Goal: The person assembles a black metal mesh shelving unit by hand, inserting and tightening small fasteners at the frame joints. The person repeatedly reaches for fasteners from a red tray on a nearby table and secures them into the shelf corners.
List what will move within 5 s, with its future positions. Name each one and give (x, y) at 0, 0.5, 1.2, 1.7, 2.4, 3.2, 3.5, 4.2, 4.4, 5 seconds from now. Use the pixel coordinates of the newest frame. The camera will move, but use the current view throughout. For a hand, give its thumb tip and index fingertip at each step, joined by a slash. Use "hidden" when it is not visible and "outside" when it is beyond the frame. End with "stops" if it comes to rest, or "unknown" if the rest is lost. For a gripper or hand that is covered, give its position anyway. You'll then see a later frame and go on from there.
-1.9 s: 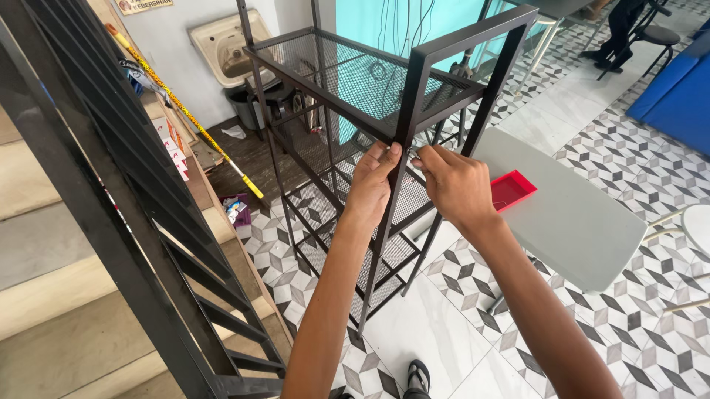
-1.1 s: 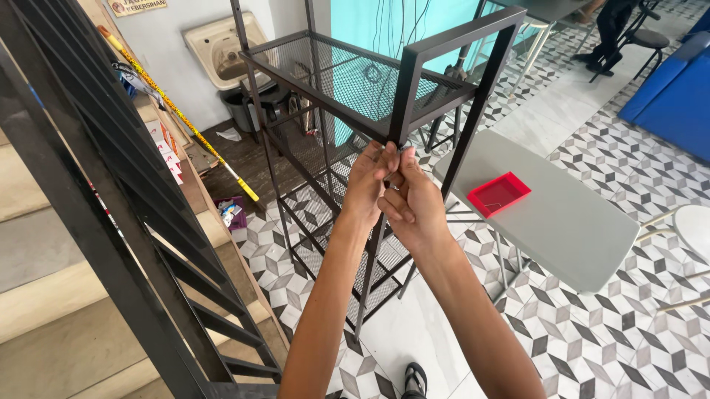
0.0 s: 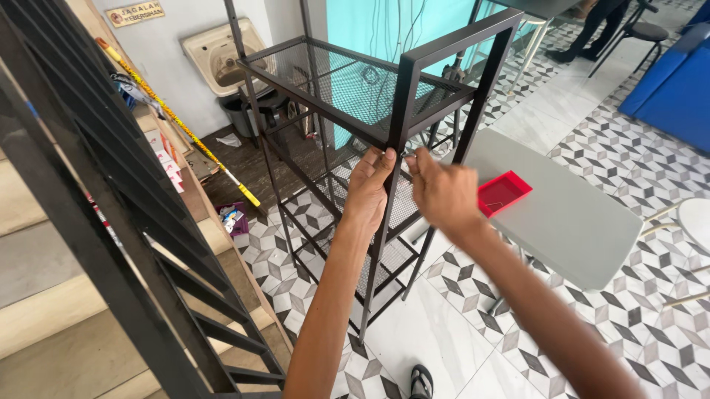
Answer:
small silver hex key: (409, 157) (394, 180) (416, 156) (413, 163) (399, 187) (413, 163) (407, 160) (413, 161) (412, 158) (396, 174)
right hand: (409, 160)/(418, 168) (416, 156)/(396, 173) (418, 160)/(422, 154) (415, 167)/(419, 162) (409, 162)/(399, 172) (413, 169)/(419, 165) (407, 163)/(409, 171) (411, 167)/(417, 163) (414, 166)/(419, 162) (419, 149)/(396, 164)

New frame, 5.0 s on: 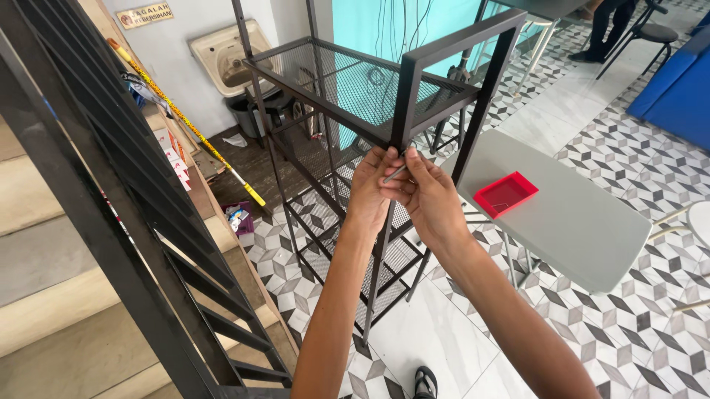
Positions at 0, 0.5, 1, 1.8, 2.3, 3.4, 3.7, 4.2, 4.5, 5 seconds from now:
small silver hex key: (395, 174) (414, 160) (408, 161) (416, 164) (416, 162) (411, 167) (412, 164) stops
right hand: (417, 149)/(395, 164) (412, 166)/(419, 163) (408, 163)/(413, 176) (418, 167)/(415, 171) (426, 168)/(423, 163) (414, 168)/(415, 170) (413, 170)/(421, 166) (414, 171)/(416, 168) (428, 178)/(414, 170) (417, 169)/(420, 163)

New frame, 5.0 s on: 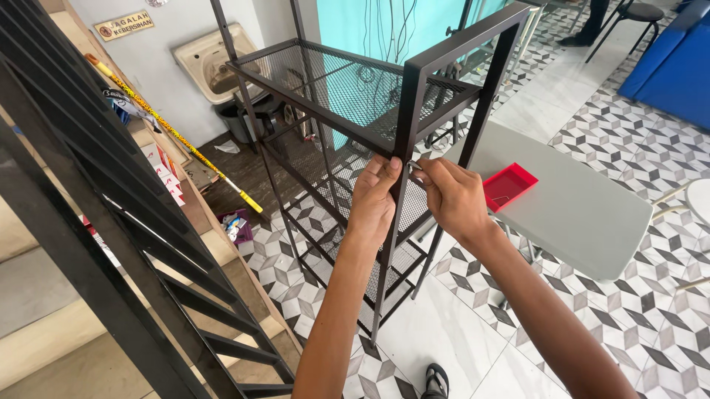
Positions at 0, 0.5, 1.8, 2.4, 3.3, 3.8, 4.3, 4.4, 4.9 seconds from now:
black metal mesh shelving unit: (366, 174) (367, 174) (364, 151) (338, 114) (328, 84) (329, 101) (322, 104) (319, 99) (303, 86)
left hand: (394, 162)/(398, 163) (398, 159)/(399, 161) (402, 171)/(403, 183) (428, 100)/(422, 104) (424, 43)/(415, 41) (262, 55)/(240, 62) (221, 70)/(224, 83) (218, 65)/(220, 75) (240, 69)/(250, 87)
right hand: (419, 171)/(422, 166) (418, 171)/(417, 173) (459, 152)/(446, 153) (430, 90)/(423, 92) (433, 74)/(425, 77) (435, 68)/(429, 68) (361, 113)/(361, 116) (351, 113)/(354, 115) (352, 108)/(346, 110)

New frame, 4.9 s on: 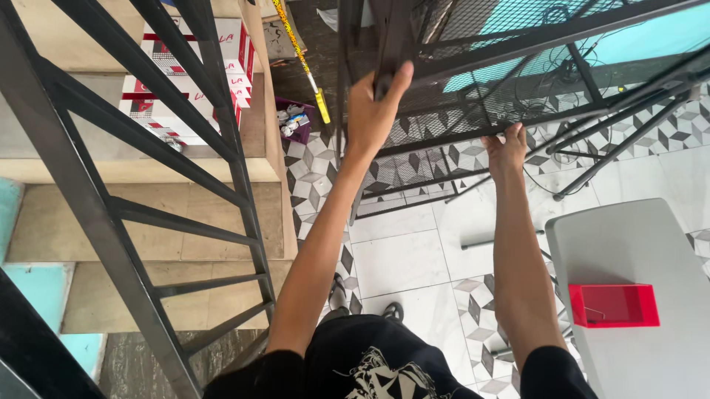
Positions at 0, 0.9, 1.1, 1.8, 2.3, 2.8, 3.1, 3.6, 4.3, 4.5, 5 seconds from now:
black metal mesh shelving unit: (477, 78) (441, 141) (445, 151) (420, 147) (440, 136) (428, 177) stops
left hand: (407, 66)/(403, 88) (608, 211)/(589, 197) (613, 228)/(602, 213) (554, 209)/(551, 219) (588, 169)/(595, 180) (540, 221)/(533, 208) (494, 303)/(499, 309) (496, 320)/(499, 336) (532, 329)/(524, 334) (533, 333)/(524, 336) (541, 322)/(538, 337)
right hand: (518, 122)/(508, 118) (501, 210)/(483, 202) (533, 225)/(510, 214) (510, 204)/(499, 198) (540, 177)/(524, 171) (559, 238)/(539, 242) (490, 311)/(475, 309) (511, 348)/(498, 342) (564, 332)/(562, 331) (555, 330)/(554, 333) (585, 339)/(586, 340)

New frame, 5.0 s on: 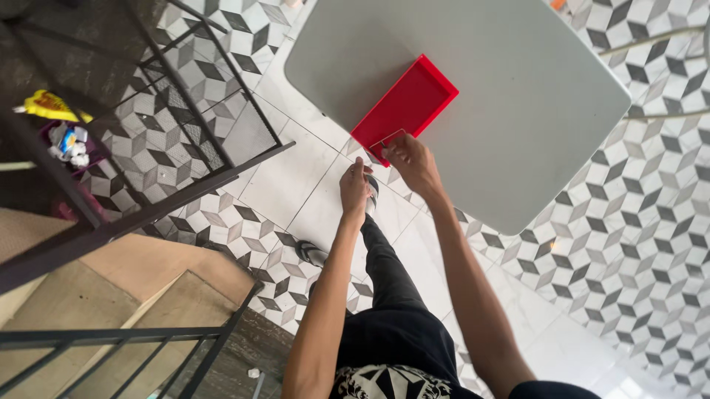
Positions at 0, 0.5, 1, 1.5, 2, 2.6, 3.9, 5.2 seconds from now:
black metal mesh shelving unit: (122, 122) (122, 122) (122, 122) outside outside outside outside outside
small dark metal bolt: hidden (269, 251) (87, 288) outside hidden hidden hidden hidden
left hand: (358, 163)/(368, 177) (252, 243)/(278, 244) outside outside outside outside outside outside
right hand: (386, 154)/(391, 151) (275, 259)/(274, 245) outside outside unknown

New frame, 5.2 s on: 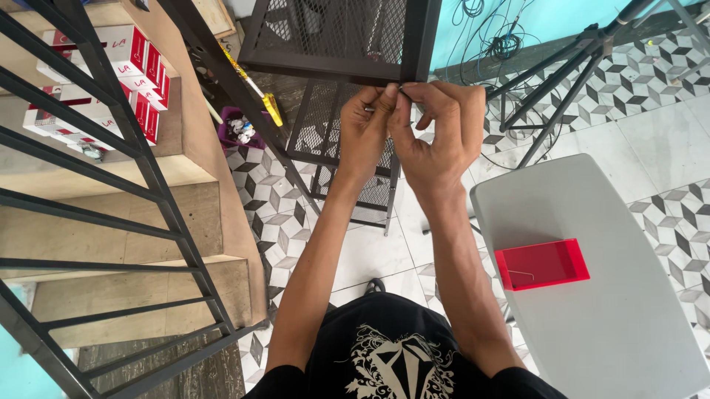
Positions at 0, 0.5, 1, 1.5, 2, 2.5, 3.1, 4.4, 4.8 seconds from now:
black metal mesh shelving unit: (333, 94) (330, 90) (342, 86) (338, 77) (337, 75) (322, 84) (312, 84) (312, 62) (318, 59)
small dark metal bolt: (399, 88) (404, 93) (408, 98) (412, 95) (411, 94) (386, 105) (363, 113) (338, 111) hidden
left hand: (392, 89)/(406, 93) (390, 92)/(404, 98) (395, 85)/(405, 105) (390, 72)/(421, 93) (377, 71)/(417, 92) (343, 73)/(396, 99) (321, 82)/(376, 108) (306, 78)/(349, 114) (322, 93)/(351, 110)
right hand: (402, 88)/(415, 85) (391, 94)/(407, 96) (397, 112)/(418, 111) (399, 105)/(418, 116) (398, 100)/(416, 114) (372, 110)/(395, 123) (347, 120)/(370, 133) (325, 114)/(349, 129) (320, 119)/(358, 106)

